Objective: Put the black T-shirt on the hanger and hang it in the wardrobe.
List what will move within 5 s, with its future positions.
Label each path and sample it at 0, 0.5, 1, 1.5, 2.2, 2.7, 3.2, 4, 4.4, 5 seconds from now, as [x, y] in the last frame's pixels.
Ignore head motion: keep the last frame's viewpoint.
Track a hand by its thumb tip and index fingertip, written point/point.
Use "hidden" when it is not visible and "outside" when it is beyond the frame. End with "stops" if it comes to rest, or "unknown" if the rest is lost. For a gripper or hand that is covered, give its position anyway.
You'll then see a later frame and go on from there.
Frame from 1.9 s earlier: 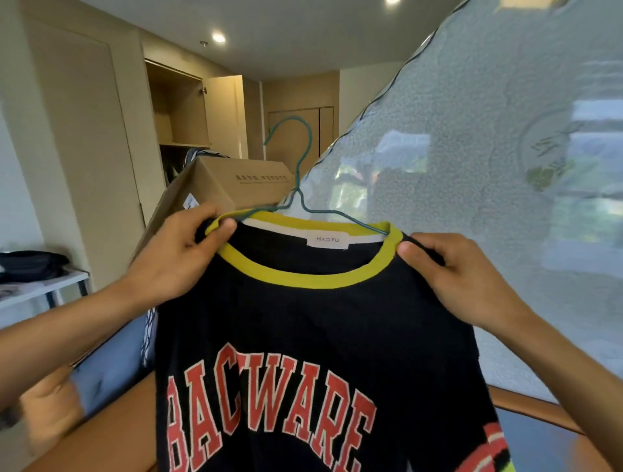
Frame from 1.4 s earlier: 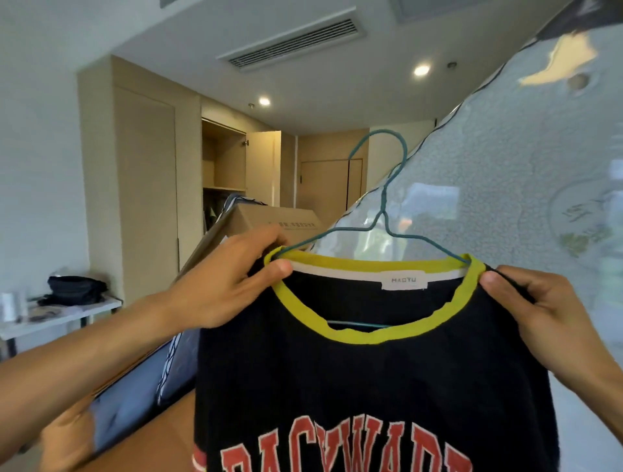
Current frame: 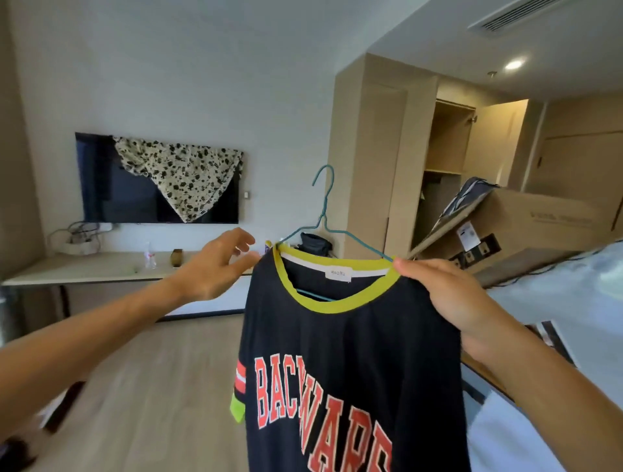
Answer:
black T-shirt with red lettering: [346, 380] [212, 323] [183, 279] [185, 257] [227, 248] [272, 237] [311, 236] [381, 239] [413, 241] [445, 239]
teal wire hanger: [323, 216] [215, 204] [193, 206] [202, 199] [248, 203] [286, 199] [324, 199] [391, 203] [423, 207] [449, 208]
left hand: [257, 250]/[255, 243] [157, 259]/[160, 255] [156, 239]/[158, 237] [172, 220]/[175, 223] [224, 211]/[226, 216] [263, 208]/[267, 214] [305, 208]/[307, 213] [372, 211]/[373, 214] [401, 214]/[404, 218] [434, 216]/[436, 220]
right hand: [388, 259]/[384, 280] [244, 233]/[240, 238] [203, 226]/[199, 228] [202, 214]/[204, 222] [246, 215]/[242, 218] [285, 209]/[280, 211] [322, 208]/[317, 210] [388, 211]/[387, 215] [421, 215]/[418, 218] [452, 216]/[448, 217]

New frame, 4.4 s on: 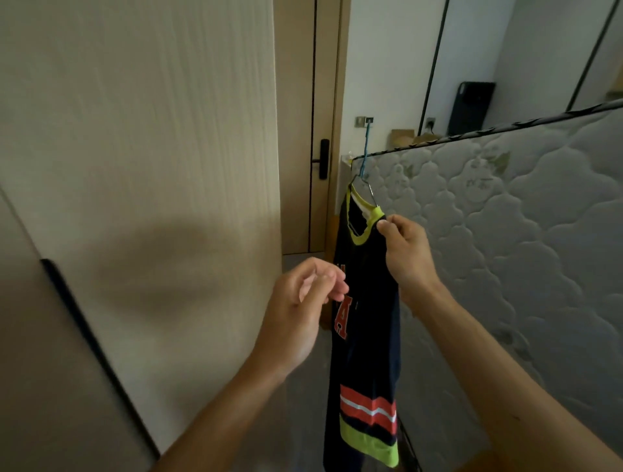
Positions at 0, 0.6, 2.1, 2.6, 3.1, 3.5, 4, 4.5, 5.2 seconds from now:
black T-shirt with red lettering: [366, 331] [349, 247] [180, 162] [124, 146] [101, 159] [108, 163] stops
teal wire hanger: [362, 173] [321, 142] [127, 78] [50, 51] [30, 67] [46, 70] hidden hidden hidden
light wood wardrobe door: [165, 214] [165, 214] [165, 214] [165, 214] [165, 214] [165, 214] [165, 214] [165, 214] [161, 140]
left hand: [333, 271]/[343, 283] [343, 192]/[350, 203] [180, 104]/[188, 108] [159, 90]/[164, 95] [150, 95]/[155, 100] [146, 98]/[151, 103] [171, 103]/[166, 110] [273, 83]/[272, 76] [297, 53]/[273, 58]
right hand: [382, 221]/[377, 238] [344, 167]/[345, 176] [170, 88]/[170, 91] [105, 54]/[97, 60] [89, 80]/[84, 85] [97, 84]/[97, 86] [137, 114]/[140, 120] [232, 132]/[229, 140] [286, 161]/[250, 141]

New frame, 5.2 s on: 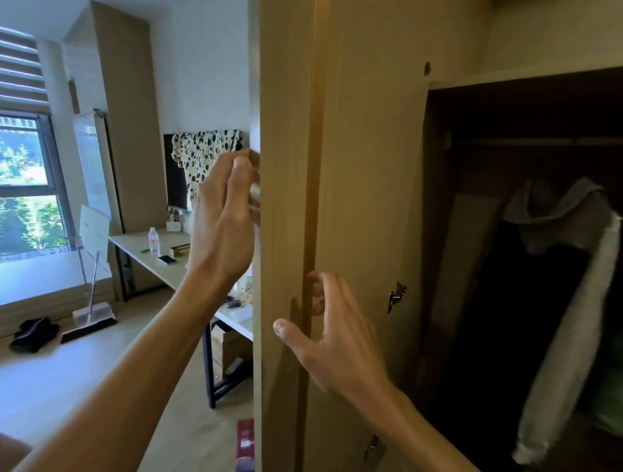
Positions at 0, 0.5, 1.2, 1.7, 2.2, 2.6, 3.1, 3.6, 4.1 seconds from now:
light wood wardrobe door: [336, 234] [485, 250] [526, 233] [521, 226] [511, 216] [517, 226] stops
left hand: [240, 153]/[270, 163] [554, 199]/[555, 161] outside outside outside outside unknown
right hand: [270, 317]/[305, 267] [485, 317]/[521, 290] outside [602, 348]/outside [596, 354]/outside outside unknown

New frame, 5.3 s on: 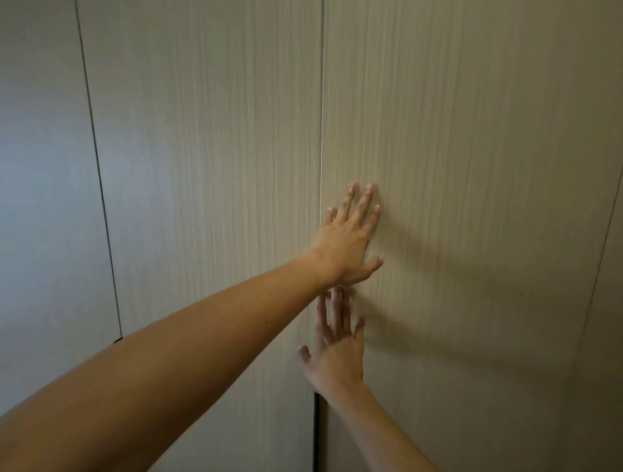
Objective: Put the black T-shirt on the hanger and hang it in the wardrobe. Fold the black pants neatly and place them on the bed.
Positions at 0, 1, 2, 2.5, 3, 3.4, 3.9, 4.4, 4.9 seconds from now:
light wood wardrobe door: [458, 238] [342, 295] hidden hidden hidden hidden hidden hidden hidden
left hand: [381, 258]/[376, 203] [139, 358]/[160, 309] outside outside outside outside outside unknown
right hand: [298, 340]/[327, 290] [221, 332]/[248, 290] outside outside outside outside outside unknown

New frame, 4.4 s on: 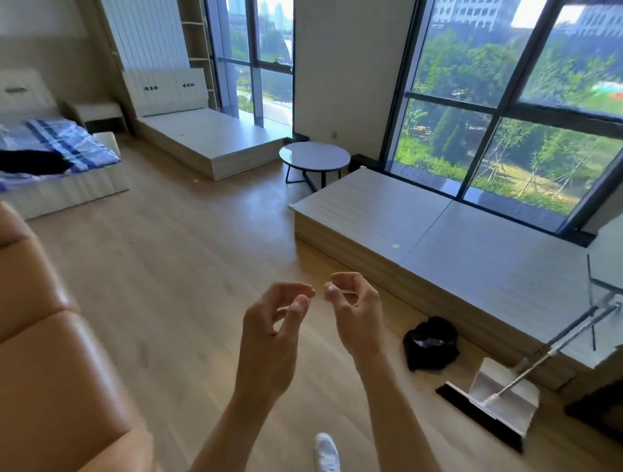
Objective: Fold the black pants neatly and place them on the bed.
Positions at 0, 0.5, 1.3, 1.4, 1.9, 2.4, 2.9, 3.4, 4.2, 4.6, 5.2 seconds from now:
black pants: [31, 162] [31, 162] [31, 162] [31, 162] [31, 162] [31, 162] [31, 162] [31, 162] [31, 162] [20, 162] [16, 152]
left hand: [300, 295]/[316, 291] [199, 161]/[206, 159] [88, 113]/[94, 117] [81, 113]/[87, 116] [44, 88]/[49, 90] [13, 77]/[19, 78] [7, 77]/[12, 78] outside outside outside [10, 124]/[11, 124]
right hand: [326, 281]/[328, 278] [229, 173]/[229, 169] [124, 131]/[124, 130] [115, 128]/[114, 125] [72, 101]/[72, 100] [43, 91]/[42, 90] [32, 86]/[31, 86] [13, 87]/[13, 88] [19, 127]/[22, 127] [27, 149]/[34, 148] [20, 142]/[18, 142]

